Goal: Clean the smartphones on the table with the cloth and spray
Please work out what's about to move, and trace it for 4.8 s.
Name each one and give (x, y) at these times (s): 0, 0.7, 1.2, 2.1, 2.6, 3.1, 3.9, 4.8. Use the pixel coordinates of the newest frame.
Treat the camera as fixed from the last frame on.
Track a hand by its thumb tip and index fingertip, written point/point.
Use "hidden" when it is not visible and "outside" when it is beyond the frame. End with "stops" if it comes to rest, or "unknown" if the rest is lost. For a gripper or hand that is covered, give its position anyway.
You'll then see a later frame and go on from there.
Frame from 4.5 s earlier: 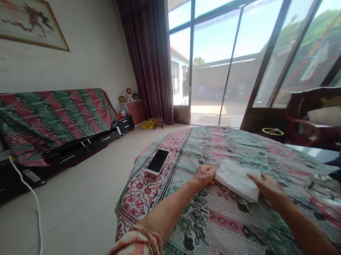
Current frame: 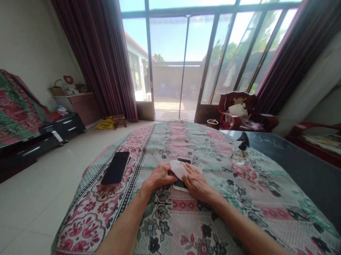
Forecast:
white cloth: (181, 169) (180, 177) (179, 165) (179, 170) (179, 164) (176, 167) (176, 178) (180, 178)
white smartphone: (182, 177) (182, 170) (182, 179) (183, 178) (182, 178) (182, 180) (184, 169) (184, 169)
right hand: (183, 177)/(179, 167) (183, 185)/(175, 174) (182, 171)/(177, 162) (183, 176)/(178, 167) (184, 171)/(180, 162) (182, 175)/(177, 165) (183, 186)/(178, 181) (187, 183)/(181, 178)

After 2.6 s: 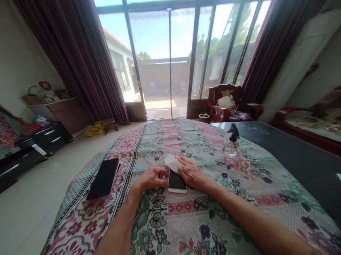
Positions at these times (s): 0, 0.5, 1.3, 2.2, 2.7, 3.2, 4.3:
white cloth: (174, 164) (171, 167) (172, 179) (175, 178) (181, 161) (182, 163) (181, 159)
white smartphone: (177, 178) (177, 180) (178, 169) (178, 168) (178, 176) stops
left hand: (168, 185)/(168, 179) (167, 183)/(167, 180) (168, 184)/(165, 182) (168, 183)/(166, 181) (168, 183)/(168, 179) (169, 189)/(171, 177) (172, 184)/(172, 166)
right hand: (179, 170)/(174, 161) (176, 175)/(170, 165) (178, 187)/(173, 183) (183, 183)/(176, 179) (186, 167)/(180, 161) (187, 169)/(181, 164) (186, 164)/(180, 162)

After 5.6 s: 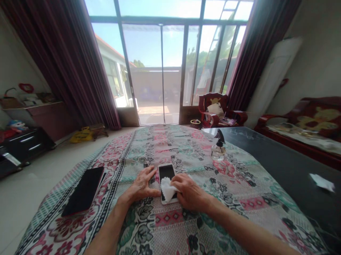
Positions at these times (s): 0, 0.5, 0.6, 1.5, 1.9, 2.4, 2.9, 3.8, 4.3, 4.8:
white cloth: (168, 188) (160, 172) (159, 171) (160, 172) (166, 172) (166, 173) (170, 170) stops
white smartphone: (168, 179) (170, 187) (170, 186) (170, 187) (171, 185) (172, 185) (172, 184) (173, 184) stops
left hand: (159, 194)/(158, 170) (160, 195)/(158, 168) (160, 195)/(158, 168) (161, 196)/(159, 168) (162, 196)/(158, 169) (163, 197)/(159, 169) (163, 194)/(160, 164) (164, 190)/(160, 169) (164, 187)/(160, 171) (164, 185)/(159, 172)
right hand: (180, 193)/(171, 191) (165, 173)/(159, 171) (164, 172)/(159, 171) (165, 172)/(158, 170) (172, 172)/(165, 171) (172, 172)/(165, 172) (175, 169)/(168, 169) stops

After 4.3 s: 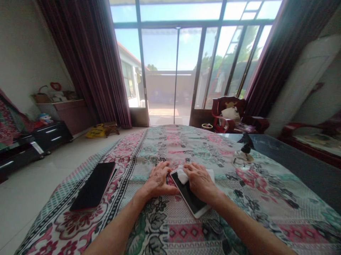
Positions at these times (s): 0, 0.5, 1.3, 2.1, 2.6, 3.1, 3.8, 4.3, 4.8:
white cloth: (183, 175) (183, 175) (177, 180) (179, 178) (180, 180) (179, 183) (184, 190) (184, 188) (186, 187)
white smartphone: (190, 192) (189, 193) (183, 186) (184, 187) (183, 188) (183, 177) (184, 178) (183, 177) (184, 180)
left hand: (178, 193)/(173, 174) (178, 191)/(172, 175) (174, 185)/(172, 176) (174, 184)/(175, 174) (174, 184)/(174, 174) (173, 183)/(174, 174) (175, 184)/(175, 173) stops
right hand: (189, 176)/(181, 173) (189, 177)/(182, 174) (182, 185)/(177, 179) (184, 182)/(180, 178) (186, 184)/(180, 180) (184, 186)/(180, 182) (191, 194)/(182, 186) (191, 190)/(182, 185) (193, 189)/(184, 184)

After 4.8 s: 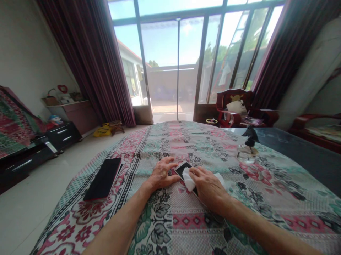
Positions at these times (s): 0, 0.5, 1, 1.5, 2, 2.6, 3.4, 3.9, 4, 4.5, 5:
white cloth: (189, 179) (190, 179) (193, 178) (193, 178) (189, 174) (187, 172) (180, 177) (196, 169) (195, 169) (189, 169) (200, 162)
white smartphone: (186, 174) (187, 174) (191, 182) (193, 184) (194, 184) (194, 185) (186, 166) (198, 184) (197, 183) (192, 183) (186, 177)
left hand: (179, 178)/(179, 166) (179, 178)/(179, 166) (179, 177)/(179, 166) (179, 177)/(179, 166) (177, 175)/(179, 166) (174, 172)/(179, 167) (172, 170)/(177, 169) (176, 175)/(175, 173) (178, 178)/(175, 173) (178, 185)/(179, 161) (177, 187)/(175, 166)
right hand: (195, 181)/(187, 177) (197, 182)/(188, 175) (199, 181)/(191, 175) (200, 181)/(191, 175) (195, 175)/(187, 173) (194, 173)/(185, 171) (185, 181)/(179, 178) (203, 172)/(197, 177) (203, 174)/(198, 179) (195, 170)/(187, 174) (200, 164)/(191, 164)

